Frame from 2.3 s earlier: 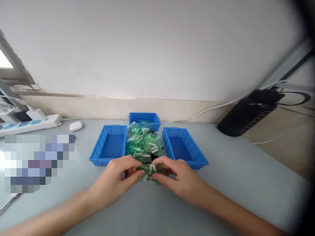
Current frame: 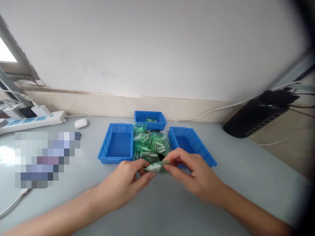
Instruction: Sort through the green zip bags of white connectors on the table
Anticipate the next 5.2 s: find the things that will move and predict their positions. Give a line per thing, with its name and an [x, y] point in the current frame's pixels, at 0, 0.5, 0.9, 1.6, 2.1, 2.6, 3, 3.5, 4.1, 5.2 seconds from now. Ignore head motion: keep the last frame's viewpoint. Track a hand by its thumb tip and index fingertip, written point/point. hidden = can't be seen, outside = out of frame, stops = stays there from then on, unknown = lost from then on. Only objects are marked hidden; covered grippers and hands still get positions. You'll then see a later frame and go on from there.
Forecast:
green zip bag of white connectors: [157, 167] [159, 169] [164, 188] [149, 186] [148, 186] [158, 175] [157, 173] [158, 170] [160, 169] [156, 174]
left hand: [153, 173]/[148, 181] [153, 175]/[145, 184] [162, 201]/[151, 191] [148, 189]/[151, 187] [145, 189]/[148, 188] [153, 180]/[153, 171] [155, 186]/[156, 167] [151, 178]/[156, 166] [154, 171]/[144, 187] [154, 172]/[153, 168]
right hand: [166, 164]/[168, 166] [161, 175]/[163, 180] [163, 179]/[158, 181] [163, 184]/[161, 187] [163, 185]/[162, 189] [161, 187]/[155, 169] [160, 177]/[154, 165] [160, 177]/[153, 163] [160, 178]/[162, 190] [162, 175]/[155, 164]

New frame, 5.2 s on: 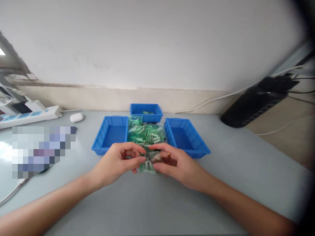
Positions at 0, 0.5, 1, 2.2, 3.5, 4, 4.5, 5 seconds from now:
green zip bag of white connectors: [149, 162] [151, 162] [149, 154] [152, 159] [151, 156] [152, 160] [153, 159] [155, 160]
left hand: [146, 159]/[146, 156] [146, 156]/[146, 164] [145, 163]/[144, 146] [145, 154]/[140, 165] [143, 159]/[149, 147] [142, 158]/[151, 155] [144, 166]/[150, 157] [149, 173]/[153, 154]
right hand: [155, 163]/[148, 153] [153, 165]/[156, 165] [155, 167]/[157, 170] [152, 164]/[157, 167] [156, 158]/[149, 154] [151, 168]/[147, 153] [157, 161]/[147, 152] [154, 161]/[149, 146]

